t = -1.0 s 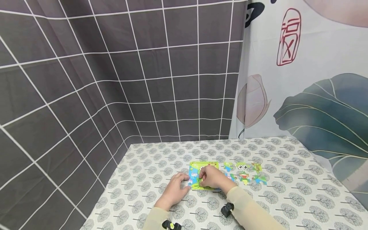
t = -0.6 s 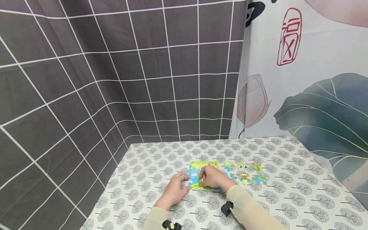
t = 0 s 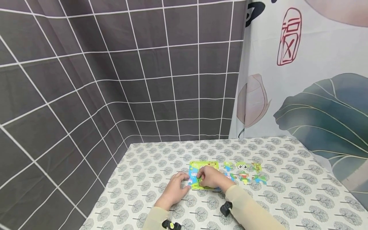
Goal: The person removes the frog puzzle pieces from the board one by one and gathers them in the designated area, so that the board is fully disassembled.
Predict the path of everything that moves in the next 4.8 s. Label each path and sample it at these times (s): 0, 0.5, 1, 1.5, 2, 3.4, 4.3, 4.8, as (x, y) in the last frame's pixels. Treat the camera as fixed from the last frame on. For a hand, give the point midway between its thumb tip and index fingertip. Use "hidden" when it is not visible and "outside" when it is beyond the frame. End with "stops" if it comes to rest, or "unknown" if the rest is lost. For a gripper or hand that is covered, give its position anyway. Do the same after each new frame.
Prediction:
blue and green corner puzzle piece with pink flower: (194, 184) (194, 182) (194, 183) (194, 183) (196, 181) (228, 188) (231, 190) (231, 190)
right hand: (201, 184) (203, 181) (201, 181) (202, 181) (205, 180) (234, 189) (238, 191) (238, 191)

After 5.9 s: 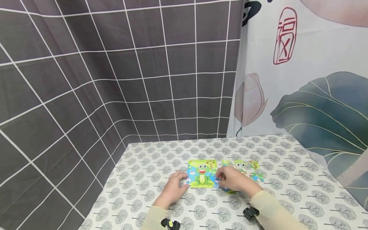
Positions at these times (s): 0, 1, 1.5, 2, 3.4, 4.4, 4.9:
right hand: (220, 183) (206, 182) (206, 182) (206, 183) (207, 182) (210, 180) (208, 178)

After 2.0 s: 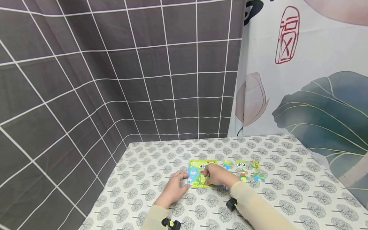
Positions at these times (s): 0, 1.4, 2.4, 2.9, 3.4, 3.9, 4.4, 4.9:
green frog belly puzzle piece: (202, 181) (202, 180) (203, 179) (203, 179) (206, 178) (214, 179) (226, 181) (239, 184)
right hand: (207, 183) (207, 182) (211, 180) (209, 178) (213, 177) (222, 178) (233, 181) (246, 184)

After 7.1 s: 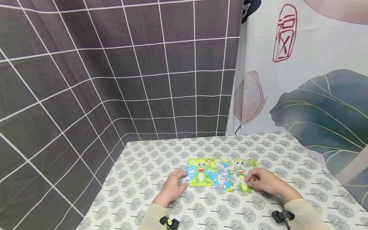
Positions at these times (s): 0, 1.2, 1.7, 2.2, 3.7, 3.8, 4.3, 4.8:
blue corner puzzle piece with green leaf edge: (213, 181) (211, 180) (211, 179) (211, 178) (211, 176) (212, 176) (217, 177) (224, 178)
left hand: (190, 180) (198, 184) (200, 187) stops
right hand: (250, 185) (216, 180) (216, 181) (216, 180) (218, 176) (219, 176) (223, 176) (231, 177)

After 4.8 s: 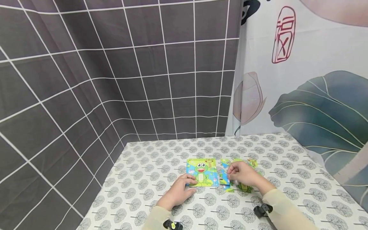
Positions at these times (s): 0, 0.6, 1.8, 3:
blue corner puzzle piece with green leaf edge: (224, 178) (234, 180) (255, 183) hidden
right hand: (231, 178) (241, 178) (261, 182) unknown

